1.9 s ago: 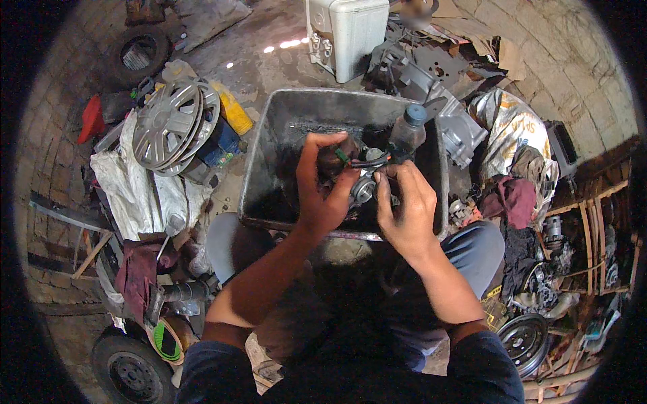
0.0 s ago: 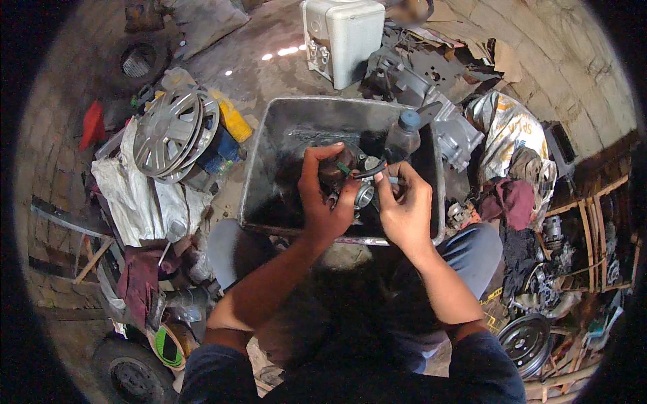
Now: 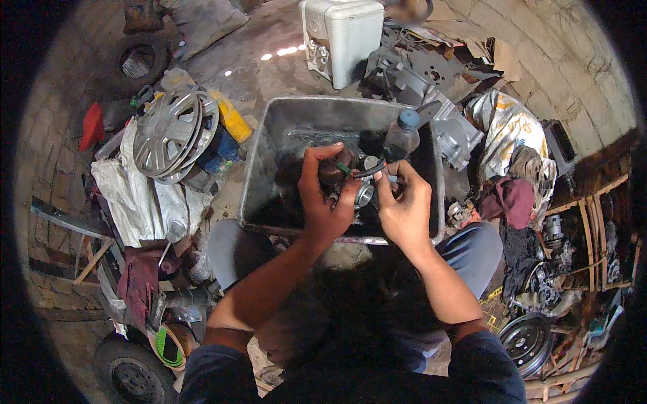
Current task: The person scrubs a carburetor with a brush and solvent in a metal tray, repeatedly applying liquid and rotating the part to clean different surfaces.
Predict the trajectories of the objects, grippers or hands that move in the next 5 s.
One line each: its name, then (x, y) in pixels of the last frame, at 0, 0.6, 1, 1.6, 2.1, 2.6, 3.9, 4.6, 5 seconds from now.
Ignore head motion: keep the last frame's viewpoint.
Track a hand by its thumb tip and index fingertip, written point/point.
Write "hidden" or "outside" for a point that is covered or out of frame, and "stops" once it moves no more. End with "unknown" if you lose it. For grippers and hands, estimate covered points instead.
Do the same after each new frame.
small flat metal scraper: (392, 180) (387, 183) (387, 177) (385, 180) (385, 180) (393, 165) (381, 176) (390, 176) (388, 184)
right hand: (377, 178)/(379, 182) (376, 175)/(379, 179) (374, 175)/(377, 179) (373, 176)/(376, 180) (372, 179)/(377, 181) (393, 169)/(393, 165) (388, 182)/(385, 175) (385, 179)/(387, 173) (383, 183)/(387, 181)

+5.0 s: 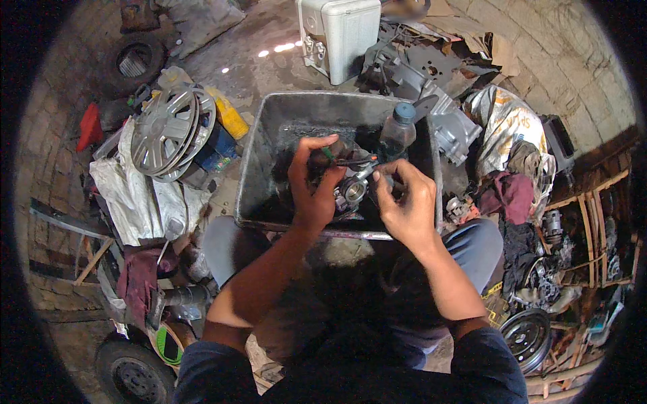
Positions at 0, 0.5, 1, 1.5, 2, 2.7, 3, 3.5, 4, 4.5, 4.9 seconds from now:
metal carburetor with green connector: (346, 179) (348, 179) (347, 177) (346, 177) (344, 177) (344, 162) (341, 160) (342, 160) (340, 160) stops
small flat metal scraper: (386, 178) (385, 179) (384, 181) (383, 176) (383, 174) (370, 193) (369, 199) (361, 199) (360, 196) (359, 194) (355, 193)
left hand: (341, 166)/(334, 141) (340, 165)/(335, 140) (340, 164)/(334, 140) (337, 159)/(330, 140) (336, 158)/(329, 140) (343, 154)/(322, 125) (346, 159)/(323, 125) (337, 154)/(316, 122) (331, 152)/(313, 124) (319, 145)/(305, 124) (323, 150)/(307, 127)
right hand: (381, 177)/(385, 175) (379, 176)/(385, 177) (377, 179)/(380, 177) (377, 175)/(380, 173) (376, 175)/(379, 174) (368, 195)/(370, 186) (364, 198)/(363, 189) (361, 200)/(356, 191) (357, 201)/(350, 193) (353, 194)/(350, 184) (352, 191)/(349, 185)

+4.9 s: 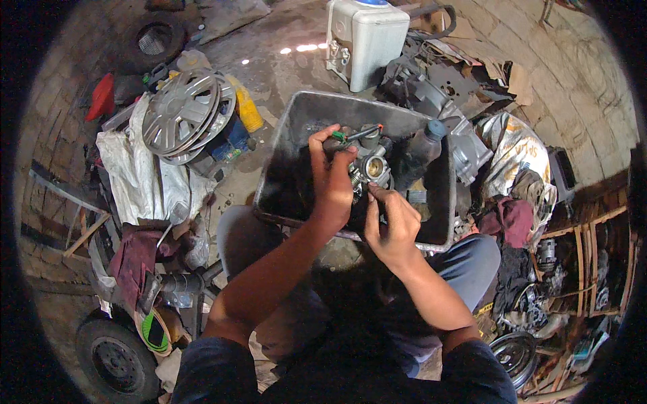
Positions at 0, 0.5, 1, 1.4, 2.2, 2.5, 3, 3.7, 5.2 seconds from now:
metal carburetor with green connector: (363, 165) (364, 165) (361, 165) (356, 165) (374, 170) (375, 173) (378, 187) (374, 185) (364, 184)
small flat metal scraper: (378, 199) (381, 198) (386, 197) (382, 191) (405, 164) (409, 164) (407, 167) (440, 178) (391, 186)
left hand: (352, 154)/(340, 129) (349, 154)/(336, 132) (345, 152)/(332, 131) (343, 149)/(328, 133) (344, 140)/(354, 120) (361, 142)/(366, 134) (371, 148)/(376, 142) (349, 139)/(379, 145) (352, 141)/(358, 155)
right hand: (375, 197)/(374, 191) (375, 191)/(373, 190) (379, 193)/(380, 189) (373, 192)/(372, 188) (384, 182)/(419, 137) (392, 179)/(419, 138) (396, 176)/(420, 140) (428, 175)/(423, 153) (391, 187)/(391, 183)

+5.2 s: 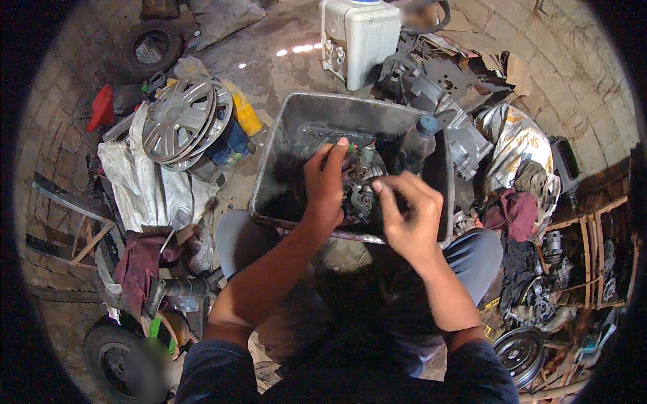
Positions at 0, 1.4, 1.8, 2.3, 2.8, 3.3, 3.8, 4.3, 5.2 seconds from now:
metal carburetor with green connector: (358, 183) (356, 185) (356, 184) (357, 185) (359, 184) (358, 183) (357, 184) (362, 184) (317, 145)
small flat metal scraper: (384, 184) (381, 188) (383, 187) (387, 184) (393, 179) (390, 183) (392, 179) (393, 184) (355, 175)
left hand: (344, 140)/(351, 154) (342, 142)/(348, 158) (343, 143)/(349, 158) (344, 144)/(348, 160) (341, 142)/(347, 157) (340, 142)/(346, 157) (340, 143)/(346, 158) (339, 143)/(347, 156) (264, 114)/(310, 96)
right hand: (385, 185)/(384, 181) (381, 181)/(379, 179) (379, 181)/(380, 180) (379, 179)/(382, 181) (380, 177)/(383, 178) (382, 176)/(383, 180) (380, 177)/(381, 181) (379, 178)/(380, 181) (373, 186)/(370, 171)

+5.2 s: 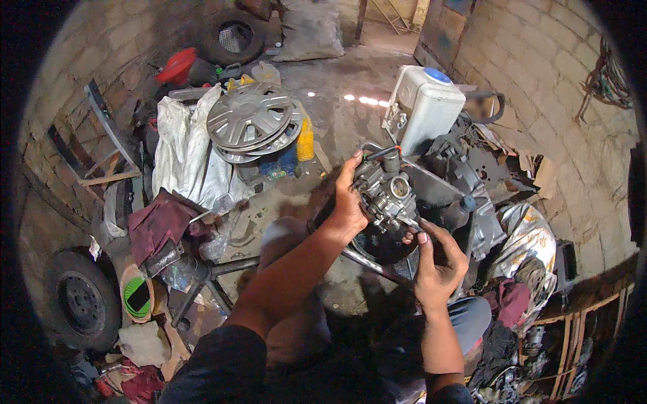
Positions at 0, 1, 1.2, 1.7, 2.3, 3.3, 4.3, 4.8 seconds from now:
metal carburetor with green connector: (383, 192) (383, 201) (388, 206) (393, 213) (391, 219) (385, 214) (397, 216) (398, 213)
small flat metal scraper: (410, 223) (403, 214) (437, 202) (437, 210) (435, 213) (415, 232) hidden hidden
left hand: (353, 152)/(391, 153) (377, 162)/(386, 172) (376, 164)/(387, 175) (357, 163)/(394, 187) (371, 167)/(390, 188) (358, 164)/(389, 181) (394, 187)/(403, 190) (398, 184)/(396, 185)
right hand: (420, 235)/(422, 223) (408, 212)/(405, 211) (447, 203)/(440, 202) (440, 215)/(439, 209) (444, 217)/(441, 213) (422, 231)/(421, 229) (444, 277)/(442, 261) (447, 234)/(472, 215)

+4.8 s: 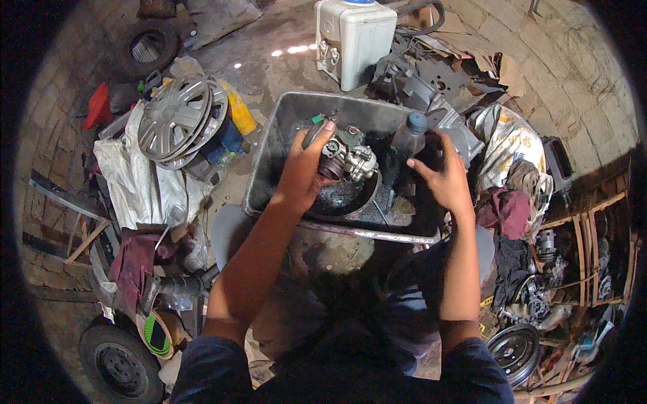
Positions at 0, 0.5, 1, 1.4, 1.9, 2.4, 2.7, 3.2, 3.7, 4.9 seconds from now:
metal carburetor with green connector: (342, 157) (337, 148) (335, 149) (341, 156) (343, 161) (339, 160) (338, 159) (340, 150) (339, 145) (340, 142)
plastic solvent bottle with blue cap: (406, 144) (415, 143) (429, 226) (426, 249) (412, 250) (434, 254) (436, 255) (444, 250) (446, 249) (457, 189)
left hand: (328, 125)/(330, 126) (324, 125)/(321, 124) (326, 127)/(313, 112) (335, 134)/(324, 114) (339, 139)/(328, 116) (337, 138)/(326, 118) (336, 138)/(323, 116) (338, 135)/(328, 107) (327, 135)/(323, 97) (316, 142)/(314, 96)
right hand: (411, 162)/(434, 132) (414, 146)/(437, 127) (416, 212)/(430, 186) (399, 222)/(416, 210) (380, 224)/(416, 222) (398, 229)/(428, 222) (402, 230)/(427, 222) (409, 222)/(437, 213) (417, 221)/(446, 215) (449, 153)/(465, 137)

